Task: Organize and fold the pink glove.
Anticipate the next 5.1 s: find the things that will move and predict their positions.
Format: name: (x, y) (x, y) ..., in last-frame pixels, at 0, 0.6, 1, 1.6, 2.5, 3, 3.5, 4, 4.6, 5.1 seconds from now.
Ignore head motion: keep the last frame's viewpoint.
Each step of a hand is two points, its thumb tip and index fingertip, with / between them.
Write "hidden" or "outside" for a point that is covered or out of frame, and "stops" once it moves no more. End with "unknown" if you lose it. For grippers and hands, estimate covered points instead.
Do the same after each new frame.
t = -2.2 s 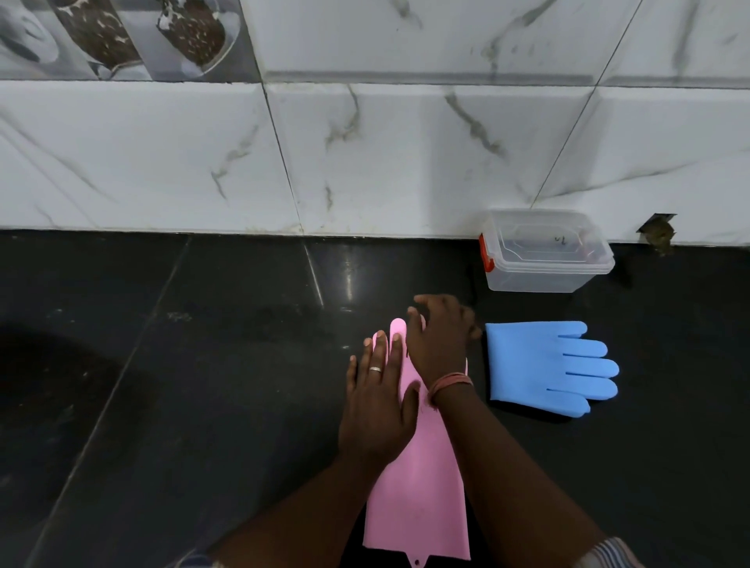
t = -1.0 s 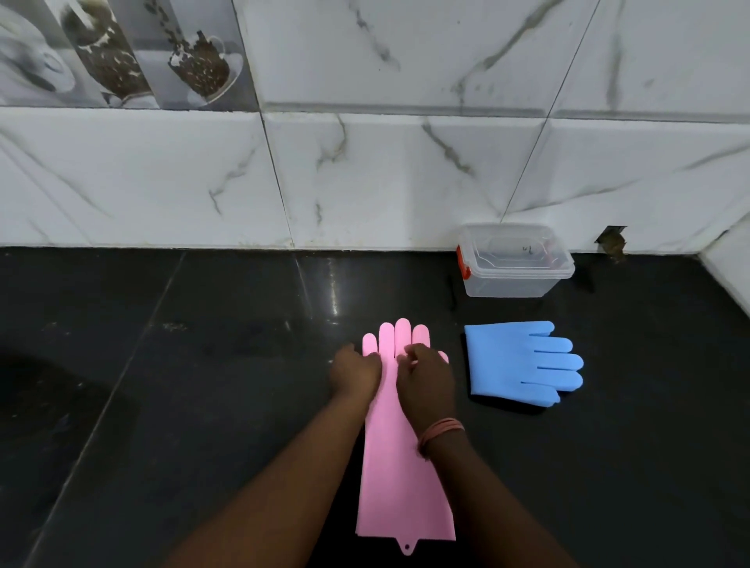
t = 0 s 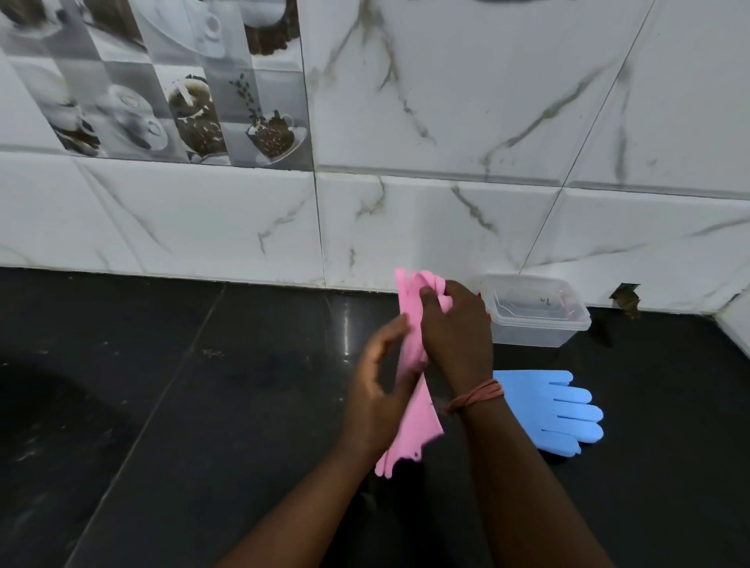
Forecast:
pink rubber glove: (416, 365) (371, 396) (375, 424) (375, 426) (367, 426) (378, 427) stops
left hand: (417, 355)/(406, 322) (295, 391)/(313, 385) (299, 421)/(309, 408) (353, 410)/(348, 382) (426, 463)/(432, 433) (367, 420)/(355, 387) (317, 406)/(316, 380) (316, 391)/(321, 392) (316, 397)/(319, 396) (318, 393)/(317, 386)
right hand: (427, 278)/(423, 289) (446, 346)/(435, 343) (449, 402)/(443, 411) (450, 405)/(455, 401) (476, 417)/(472, 413) (410, 419)/(426, 385) (409, 419)/(426, 386) (414, 407)/(428, 383) (419, 384)/(421, 391) (416, 385)/(425, 380)

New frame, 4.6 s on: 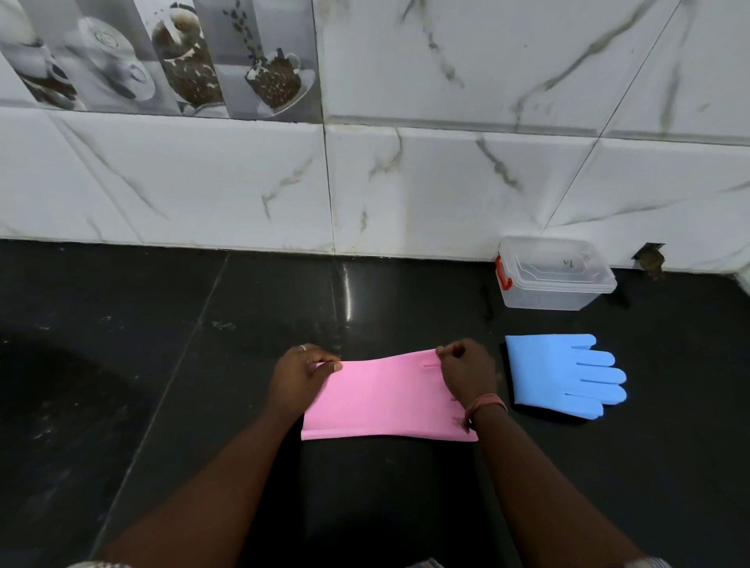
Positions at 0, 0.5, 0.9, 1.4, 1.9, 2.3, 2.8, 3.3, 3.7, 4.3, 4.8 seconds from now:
pink rubber glove: (396, 396) (396, 398) (400, 398) (401, 398) (422, 395) (439, 398) (431, 394) (432, 395) (522, 360) (587, 459) (572, 474)
left hand: (335, 367)/(338, 366) (336, 363)/(335, 356) (330, 380)/(306, 372) (327, 382)/(318, 375) (380, 358)/(376, 360) (465, 363)/(446, 373) (397, 383)/(403, 366) (423, 386)/(418, 385) (512, 389)/(517, 371) (528, 433)/(529, 444) (522, 437)/(509, 431)
right hand: (439, 352)/(442, 358) (438, 353)/(446, 348) (379, 381)/(393, 345) (386, 388)/(396, 351) (401, 360)/(389, 357) (462, 359)/(451, 374) (462, 393)/(461, 377) (468, 390)/(458, 385) (571, 326)/(503, 346) (627, 473)/(614, 452) (604, 491)/(619, 527)

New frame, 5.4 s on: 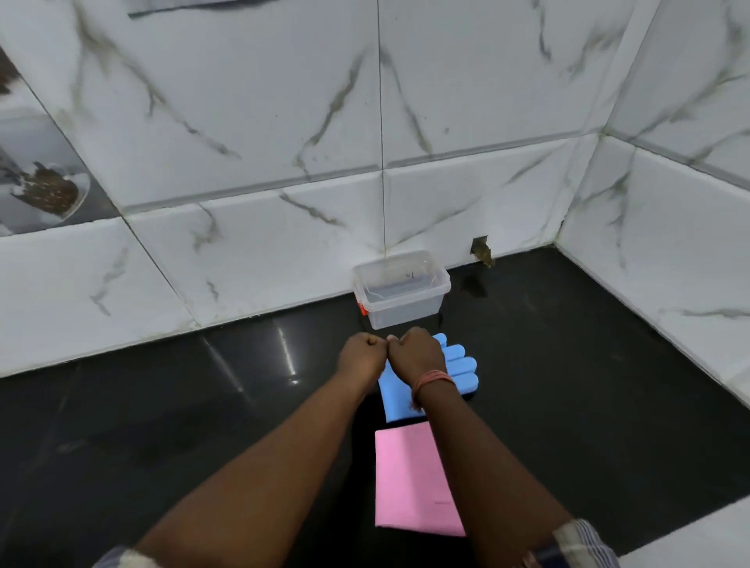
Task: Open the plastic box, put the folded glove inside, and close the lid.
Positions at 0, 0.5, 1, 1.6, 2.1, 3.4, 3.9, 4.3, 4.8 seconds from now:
blue rubber glove: (424, 377) (424, 377) (424, 377) (424, 377) (424, 377) (424, 377) (420, 384) (339, 361) (257, 463)
clear plastic box: (402, 300) (403, 297) (346, 338) (236, 475) (218, 501) (247, 481) (255, 479) (174, 542) (174, 542)
clear plastic lid: (401, 279) (399, 276) (343, 320) (242, 452) (229, 477) (276, 367) stops
left hand: (384, 348)/(389, 356) (371, 304)/(369, 300) (301, 344)/(307, 345) (185, 492)/(192, 489) (148, 490)/(190, 490) (190, 466)/(185, 452) (213, 453)/(211, 438) (260, 398)/(247, 372) (217, 452)/(237, 442)
right hand: (390, 336)/(398, 351) (432, 281)/(450, 277) (383, 330)/(391, 319) (266, 472)/(328, 422) (223, 536)/(214, 425) (377, 361)/(378, 338) (408, 383)/(406, 364) (320, 358)/(306, 347) (267, 411)/(257, 412)

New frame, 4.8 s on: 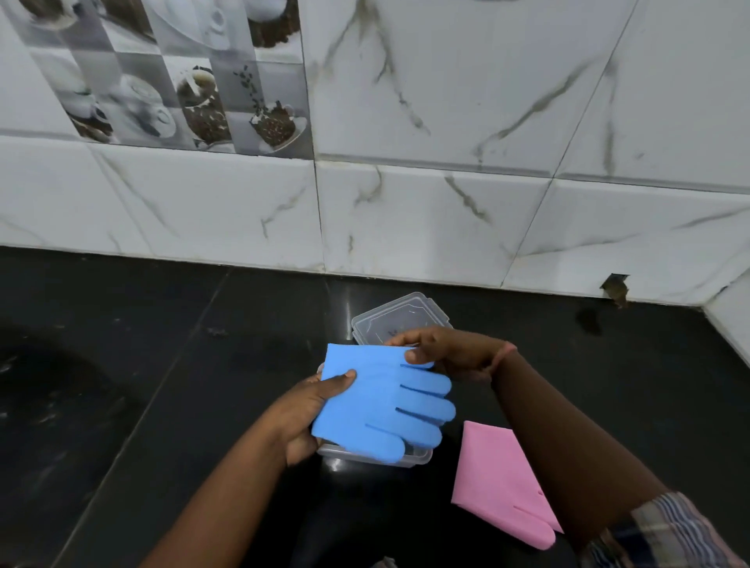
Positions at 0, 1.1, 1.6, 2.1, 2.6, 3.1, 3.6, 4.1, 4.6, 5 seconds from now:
blue rubber glove: (380, 401) (385, 416) (386, 419) (382, 422) (381, 415) (378, 415) (381, 419) (385, 413) (387, 401) (386, 400)
left hand: (356, 378)/(364, 377) (352, 427)/(349, 358) (347, 419)/(338, 362) (356, 430)/(355, 378) (364, 429)/(367, 385) (363, 436)/(360, 381) (361, 429)/(357, 398) (351, 413)/(351, 396) (354, 405)/(354, 381) (436, 382)/(437, 383)
right hand: (401, 361)/(386, 359) (402, 395)/(399, 391) (408, 402)/(408, 396) (409, 401)/(407, 391) (386, 433)/(386, 392) (392, 438)/(385, 402) (397, 435)/(390, 400) (406, 425)/(410, 388) (406, 408)/(407, 397) (476, 377)/(477, 387)

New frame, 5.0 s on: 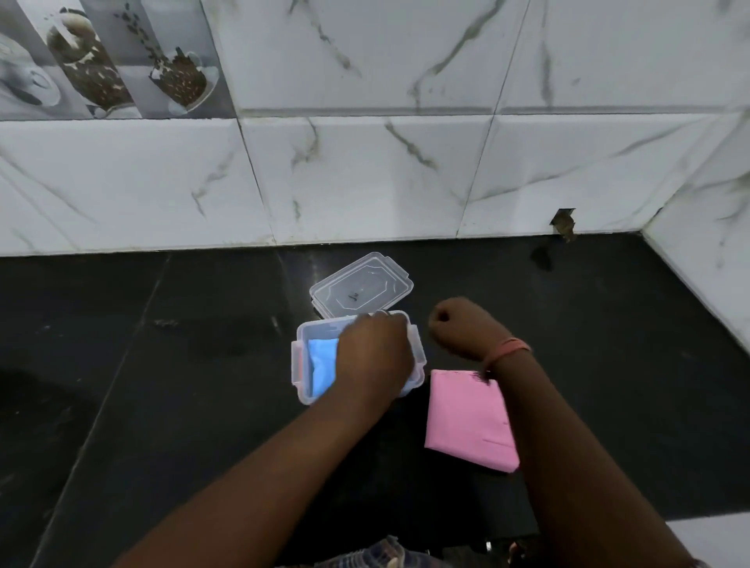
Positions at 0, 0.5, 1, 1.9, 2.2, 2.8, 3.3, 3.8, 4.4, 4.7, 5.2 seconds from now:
pink rubber glove: (475, 419) (491, 424) (469, 323) (359, 339) (356, 356) (350, 350) (359, 355) (360, 360) (353, 358) (359, 357) (363, 356)
left hand: (394, 338)/(396, 339) (458, 419)/(425, 400) (393, 305)/(411, 323) (336, 342)/(350, 327) (342, 348)/(344, 347) (339, 335)/(323, 325) (347, 377)/(359, 317) (352, 386)/(362, 332) (303, 360)/(308, 358) (333, 350)/(329, 350) (341, 355)/(344, 343)
right hand: (433, 328)/(435, 337) (477, 420)/(477, 393) (463, 324)/(451, 311) (404, 316)/(393, 324) (395, 341)/(398, 341) (391, 340)/(406, 337) (386, 370)/(371, 313) (392, 370)/(368, 326) (391, 361)/(380, 339) (390, 359)/(380, 337) (376, 370)/(367, 328)

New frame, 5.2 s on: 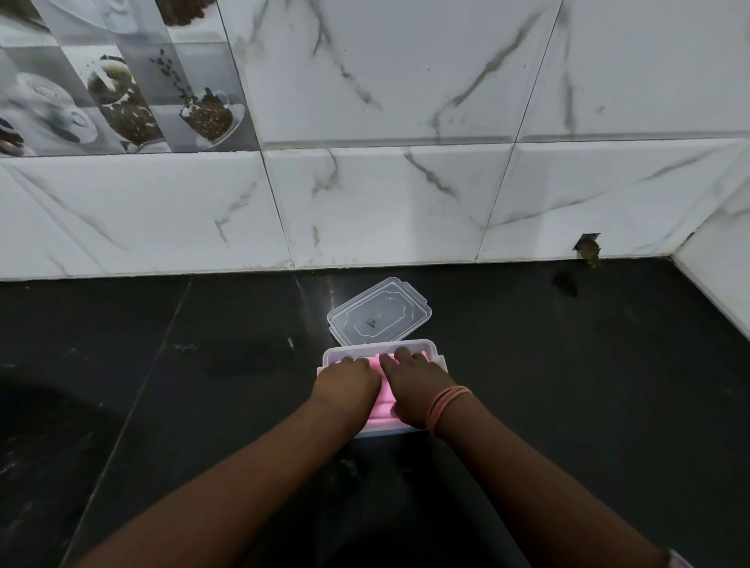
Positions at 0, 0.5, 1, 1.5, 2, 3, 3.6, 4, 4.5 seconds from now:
clear plastic lid: (379, 313) (379, 313) (373, 308) (374, 243) (415, 372) (375, 388) (382, 387) (383, 386) (382, 380)
left hand: (359, 387)/(362, 373) (362, 382)/(368, 357) (362, 352)/(364, 356) (363, 344)/(364, 354) (319, 351)/(335, 343) (323, 360)/(326, 356) (325, 368)/(329, 361) (324, 351)/(338, 370) (323, 337)/(341, 382)
right hand: (396, 403)/(386, 359) (387, 396)/(386, 365) (406, 329)/(400, 331) (401, 249)/(407, 245) (408, 327)/(403, 333) (379, 341)/(374, 347) (437, 357)/(435, 350) (438, 349)/(433, 356) (436, 346)/(429, 358)

